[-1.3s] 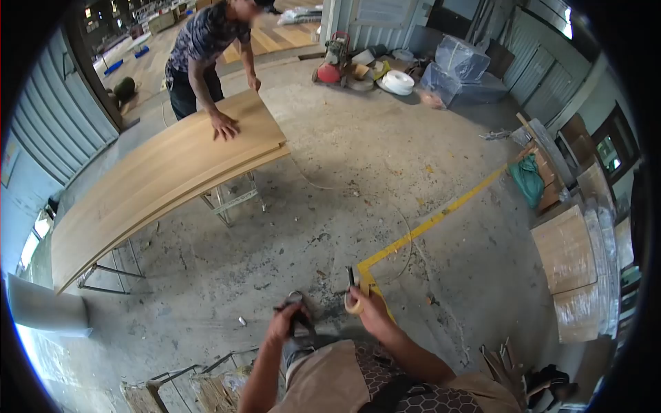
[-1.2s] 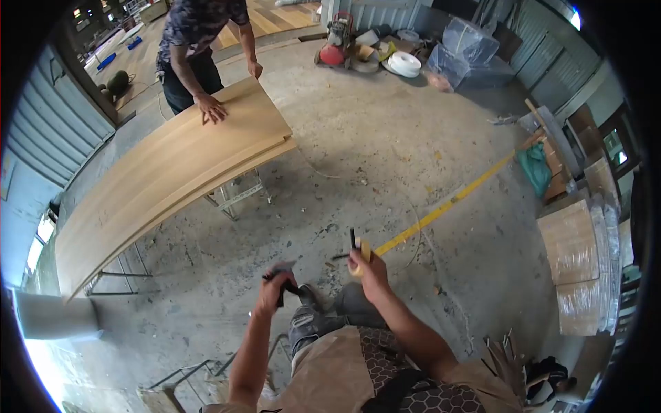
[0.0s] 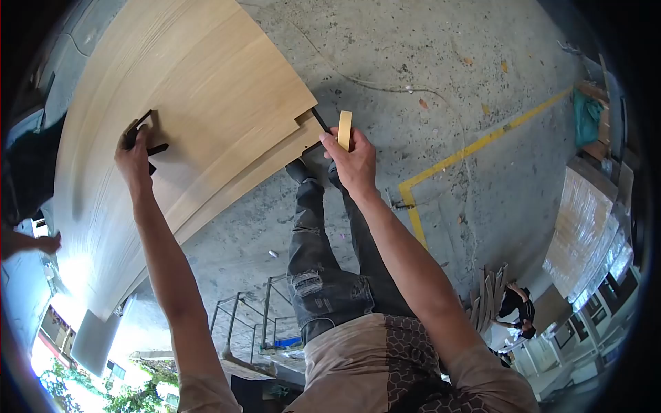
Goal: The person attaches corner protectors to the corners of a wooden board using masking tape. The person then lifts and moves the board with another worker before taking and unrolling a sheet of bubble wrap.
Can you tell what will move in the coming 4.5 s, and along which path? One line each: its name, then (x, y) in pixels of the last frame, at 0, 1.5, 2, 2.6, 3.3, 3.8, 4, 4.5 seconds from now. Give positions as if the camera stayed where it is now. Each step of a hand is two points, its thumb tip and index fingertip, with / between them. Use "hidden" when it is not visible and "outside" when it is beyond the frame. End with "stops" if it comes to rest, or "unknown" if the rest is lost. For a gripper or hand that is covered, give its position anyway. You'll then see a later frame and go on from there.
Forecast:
roll of yellow masking tape: (345, 131) (347, 216) (372, 160) (439, 151) (444, 160) (467, 88) (473, 77) (479, 110)
black corner protector: (322, 128) (272, 64) stops
black corner protector: (132, 129) (137, 151) (137, 151) (137, 151) (137, 151) (137, 151) (137, 151) hidden
left hand: (145, 125)/(138, 121) (309, 199)/(320, 172) (345, 171)/(344, 148) (417, 154)/(413, 151) (422, 172)/(418, 164) (435, 83)/(439, 90) (394, 57)/(399, 62) (280, 66)/(266, 72)
right hand: (325, 134)/(331, 134) (329, 258)/(354, 234) (383, 192)/(385, 181) (451, 169)/(446, 160) (455, 177)/(450, 168) (484, 96)/(475, 94) (478, 88)/(480, 88) (476, 115)/(481, 114)

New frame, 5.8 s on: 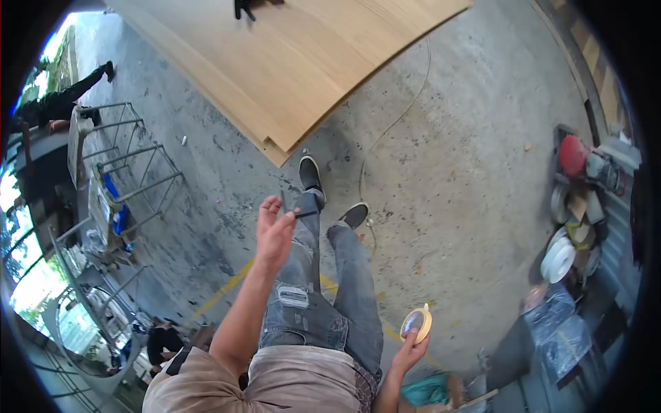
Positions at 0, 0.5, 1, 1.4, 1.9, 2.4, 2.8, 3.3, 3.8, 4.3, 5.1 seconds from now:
roll of yellow masking tape: (416, 325) (390, 320) (384, 321) (380, 315) (372, 304) (362, 308) (336, 264) (306, 175) (305, 161) (306, 158) (305, 165)
black corner protector: (299, 205) (274, 167) (266, 159) (263, 158) (280, 161) stops
left hand: (292, 213)/(278, 194) (270, 171)/(262, 160) (271, 157)/(262, 151) (264, 150)/(257, 146) (337, 286)/(347, 261) (346, 295)/(353, 285) (318, 250)/(321, 249) (270, 163)/(268, 160) (275, 147)/(271, 144) (278, 152)/(275, 145) (298, 156)/(281, 146)
right hand: (416, 330)/(421, 324) (391, 327)/(395, 319) (384, 329)/(388, 321) (379, 323)/(384, 315) (372, 319)/(377, 306) (375, 293)/(375, 274) (316, 279)/(334, 267) (294, 178)/(299, 165) (300, 156)/(302, 153) (299, 153)/(298, 150) (301, 148)/(299, 146)

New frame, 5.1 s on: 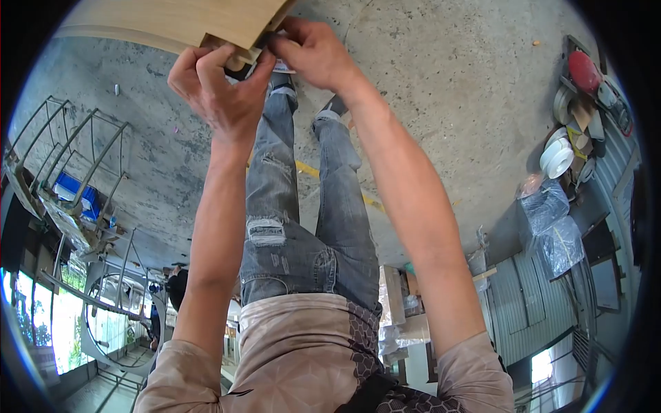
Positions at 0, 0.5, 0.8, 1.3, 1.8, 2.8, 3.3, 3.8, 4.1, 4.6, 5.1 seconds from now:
roll of yellow masking tape: (283, 62) (339, 101) (368, 145) (290, 172) (166, 173) (215, 97) (225, 96) (241, 84) (249, 78) (243, 85) (195, 186)
left hand: (268, 53)/(234, 46) (246, 43)/(228, 48) (245, 90)/(204, 74) (272, 166)/(271, 149) (152, 130)/(150, 126) (220, 48)/(225, 47) (201, 81)/(230, 64) (216, 66)/(229, 50) (217, 61)/(226, 47) (205, 66)/(213, 50) (192, 133)/(177, 91)
right hand: (270, 38)/(265, 35) (341, 81)/(338, 85) (361, 146)/(365, 134) (268, 194)/(288, 154) (147, 184)/(192, 143) (215, 87)/(231, 74) (215, 85)/(235, 70) (235, 68)/(244, 52) (245, 64)/(258, 50) (264, 68)/(268, 60) (199, 176)/(203, 171)

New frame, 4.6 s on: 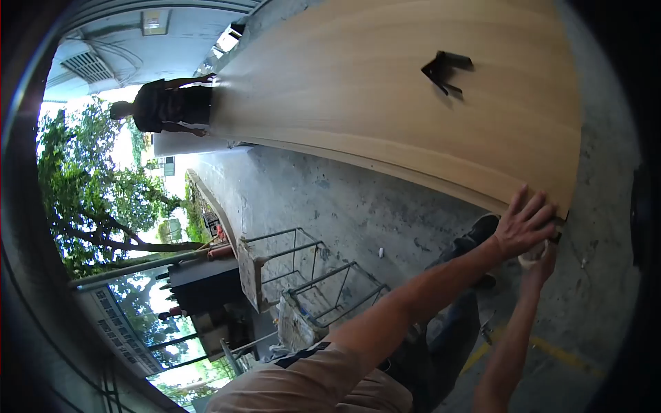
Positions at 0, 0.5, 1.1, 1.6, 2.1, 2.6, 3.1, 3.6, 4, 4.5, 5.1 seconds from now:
roll of yellow masking tape: (533, 255) (485, 339) (493, 378) outside (573, 349) (622, 266) hidden hidden hidden hidden hidden
left hand: (542, 234)/(549, 224) (543, 275)/(539, 247) (555, 233)/(554, 226) (551, 245)/(544, 231) (514, 270)/(509, 253) (537, 232)/(531, 233) (550, 212)/(544, 215) (550, 199)/(549, 208) (533, 234)/(525, 225) (537, 246)/(525, 232) (530, 196)/(525, 208)
right hand: (547, 240)/(544, 234) (494, 330)/(493, 327) outside (501, 412)/(501, 410) (568, 346)/(579, 337) (614, 265)/(626, 238) unknown

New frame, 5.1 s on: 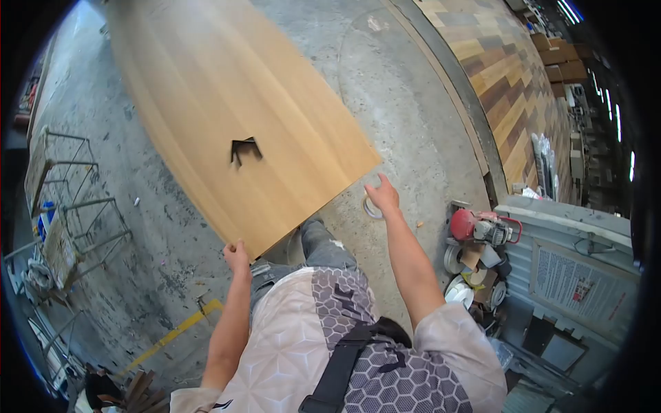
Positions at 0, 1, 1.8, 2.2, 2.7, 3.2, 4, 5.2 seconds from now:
roll of yellow masking tape: (373, 206) (376, 182) (383, 175) (382, 178) (384, 179) (386, 179) (384, 180) hidden
long light wooden board: (212, 88) (192, 61) (217, 72) (212, 78) (199, 63) (201, 53) (193, 58) (227, 113)
left hand: (240, 239)/(236, 241) (244, 234)/(233, 243) (248, 223)/(239, 237) (241, 228)/(243, 232) (244, 234)/(238, 240) (250, 233)/(239, 242) (253, 243)/(239, 242) (244, 149)/(242, 141)
right hand: (366, 184)/(380, 172) (369, 162)/(378, 156) (371, 165)/(380, 158) (370, 165)/(378, 159) (370, 168)/(381, 160) (373, 168)/(382, 162) (369, 167)/(378, 165) (377, 290)/(383, 289)

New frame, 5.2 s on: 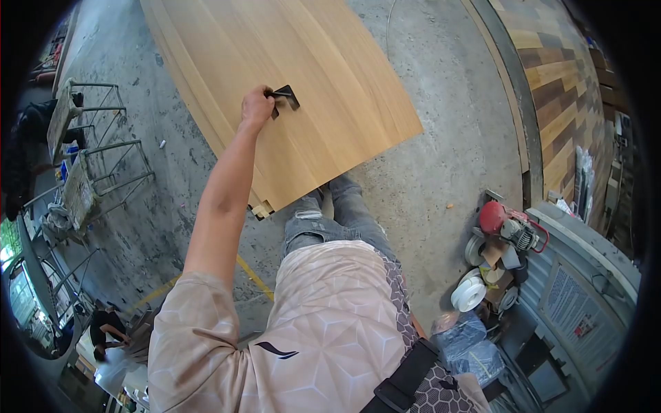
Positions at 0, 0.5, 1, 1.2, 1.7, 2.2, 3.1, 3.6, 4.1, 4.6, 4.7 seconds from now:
roll of yellow masking tape: hidden hidden hidden hidden (459, 226) (396, 252) (299, 243) (348, 234) (357, 235) stops
black corner protector: (272, 95) (254, 94) (245, 191) (263, 213) (327, 263) (384, 273) (285, 258) (267, 222) (267, 218) stops
left hand: (270, 96)/(269, 88) (250, 97)/(250, 94) (240, 189)/(241, 181) (255, 216)/(255, 204) (329, 270)/(317, 262) (381, 283)/(386, 276) (293, 259)/(284, 254) (275, 223)/(265, 219) (275, 221)/(265, 216) (276, 219)/(261, 212) (276, 219)/(257, 211)
right hand: (390, 267)/(398, 267) (386, 256)/(394, 253) (401, 247)/(407, 241) (420, 249)/(424, 242) (453, 221)/(453, 212) (400, 262)/(393, 252) (306, 257)/(302, 249) (354, 239)/(351, 233) stops

